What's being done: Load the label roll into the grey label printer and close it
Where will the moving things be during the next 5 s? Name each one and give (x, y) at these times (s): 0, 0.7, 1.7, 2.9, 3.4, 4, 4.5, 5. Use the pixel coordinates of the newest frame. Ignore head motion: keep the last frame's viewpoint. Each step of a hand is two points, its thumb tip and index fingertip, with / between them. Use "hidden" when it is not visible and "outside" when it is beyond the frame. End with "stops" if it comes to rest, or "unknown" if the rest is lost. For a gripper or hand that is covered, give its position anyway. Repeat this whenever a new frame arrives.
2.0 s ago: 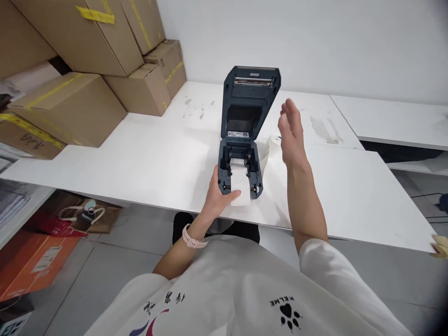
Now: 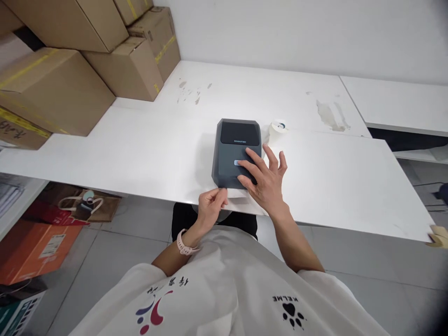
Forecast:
grey label printer: (237, 154) (239, 149) (236, 129) stops
thin label roll: (234, 154) (234, 154) (232, 155) (280, 158) stops
thick label roll: (277, 132) (277, 132) (277, 132) (276, 130) (236, 140) (235, 148) stops
left hand: (226, 188)/(225, 205) (222, 150)/(216, 136) (221, 154)/(217, 129) (221, 155)/(216, 131) (222, 154)/(217, 130) (221, 155)/(217, 130) (221, 154)/(217, 130) (224, 153)/(217, 133)
right hand: (238, 174)/(238, 163) (287, 111)/(294, 68) (226, 155)/(227, 156) (273, 130)/(276, 120) (234, 154)/(230, 136) (225, 175)/(221, 161) (222, 182)/(220, 167) (224, 186)/(221, 171)

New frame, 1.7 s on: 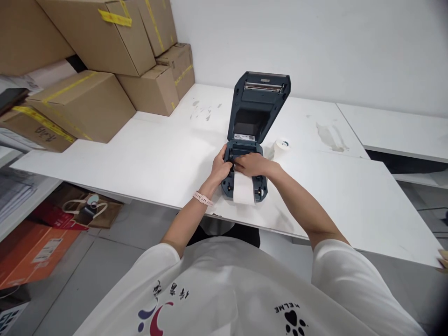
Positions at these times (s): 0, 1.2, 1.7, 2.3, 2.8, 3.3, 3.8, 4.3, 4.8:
grey label printer: (247, 147) (247, 147) (247, 147) (247, 147) (247, 147) (247, 147) (247, 149) (247, 167) (247, 166)
thin label roll: (241, 167) (287, 174) stops
thick label roll: (280, 149) (282, 147) (245, 154) (243, 161) (244, 160) (244, 160) (244, 160) hidden hidden
left hand: (230, 166)/(227, 142) (230, 166)/(226, 144) (231, 166)/(227, 144) (230, 166)/(228, 144) (231, 165)/(228, 144) (233, 164)/(227, 147) (237, 187)/(224, 169) (211, 168)/(208, 156) (235, 172)/(225, 159)
right hand: (235, 167)/(235, 168) (279, 147)/(281, 138) (244, 166)/(240, 150) (235, 184)/(231, 172) (231, 191)/(230, 177) (233, 195)/(231, 181) (297, 81)/(287, 70) (275, 169)/(258, 166) (262, 183)/(272, 166)

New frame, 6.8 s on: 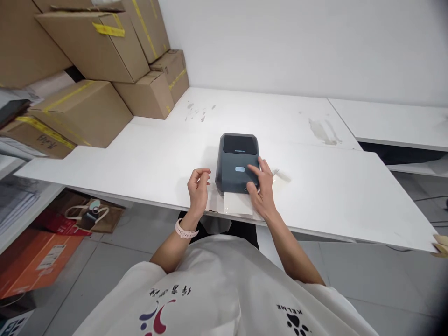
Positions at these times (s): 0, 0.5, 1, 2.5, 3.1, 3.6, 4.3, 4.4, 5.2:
grey label printer: (238, 162) (239, 164) (242, 159) (237, 141) stops
thin label roll: (279, 175) (279, 175) (279, 175) (279, 175) (279, 175) (279, 175) (279, 175) (279, 175) (271, 147)
thick label roll: hidden hidden hidden (237, 158) (239, 157) (276, 134) (263, 142) stops
left hand: (206, 172)/(210, 172) (216, 177)/(215, 166) (212, 163)/(217, 151) (223, 163)/(222, 151) stops
right hand: (248, 180)/(247, 166) (262, 183)/(261, 169) unknown

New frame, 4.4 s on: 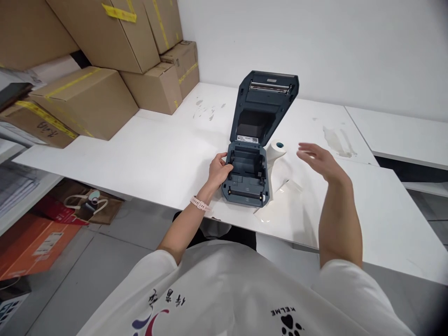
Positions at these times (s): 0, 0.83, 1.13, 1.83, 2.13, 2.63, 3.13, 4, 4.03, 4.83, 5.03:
grey label printer: (249, 149) (249, 149) (249, 149) (249, 149) (249, 149) (249, 149) (249, 149) (250, 149) (250, 149) (249, 171) (251, 170)
thin label roll: (292, 185) (289, 160) (253, 155) (268, 153) (268, 162) (242, 168) (243, 167) (245, 168) (245, 168) hidden hidden
left hand: (230, 169)/(228, 155) (231, 168)/(229, 155) (231, 168)/(228, 155) (231, 168)/(229, 155) (231, 168)/(229, 155) (231, 168)/(228, 155) (238, 167)/(231, 151) (246, 189)/(225, 165) (246, 189)/(225, 165) (242, 175)/(228, 156) (237, 181)/(225, 165)
right hand: (297, 154)/(297, 146) (281, 165)/(280, 158) (249, 161)/(248, 153) (281, 154)/(265, 147) (271, 173)/(263, 153) (239, 171)/(237, 163) (238, 194)/(236, 182) (315, 70)/(296, 66) (317, 70)/(293, 67) (263, 191)/(258, 171) (263, 191)/(258, 171)

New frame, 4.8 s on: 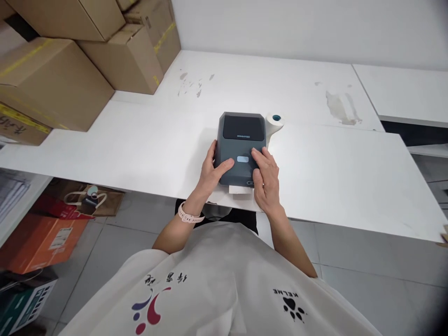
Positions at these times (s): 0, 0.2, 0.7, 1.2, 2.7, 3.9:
grey label printer: (241, 150) (242, 148) (242, 122) stops
thin label roll: hidden hidden hidden hidden (242, 151) (279, 156)
left hand: (234, 155)/(218, 136) (228, 162)/(215, 146) (241, 187)/(241, 199) (202, 174)/(212, 187) (225, 137)/(216, 121) (225, 136)/(218, 122)
right hand: (257, 170)/(251, 149) (257, 170)/(251, 149) (249, 172)/(241, 159) (251, 179)/(257, 155) (242, 156)/(239, 154) (282, 130)/(278, 108)

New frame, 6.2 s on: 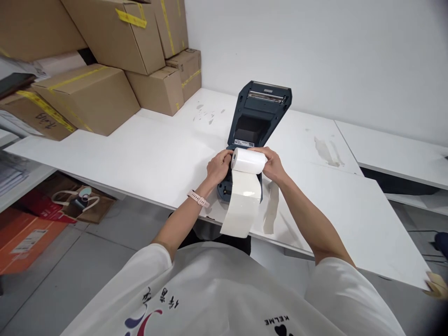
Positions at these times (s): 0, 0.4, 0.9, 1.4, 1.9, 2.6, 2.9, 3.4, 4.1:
grey label printer: (246, 148) (246, 148) (246, 148) (246, 148) (246, 148) (246, 148) (246, 156) (244, 173) (243, 173)
left hand: (229, 156)/(235, 154) (228, 153)/(235, 155) (229, 148)/(235, 155) (232, 154)/(235, 155) (229, 154)/(228, 147) (231, 153)/(229, 149) (222, 157)/(221, 154) (231, 175)/(223, 162) (223, 196)/(216, 190)
right hand: (249, 160)/(246, 153) (248, 160)/(244, 155) (250, 166)/(243, 157) (249, 183)/(242, 158) (243, 178)/(240, 163) (291, 85)/(276, 90) (271, 130)/(263, 126) (256, 182)/(274, 165) (254, 183)/(265, 168)

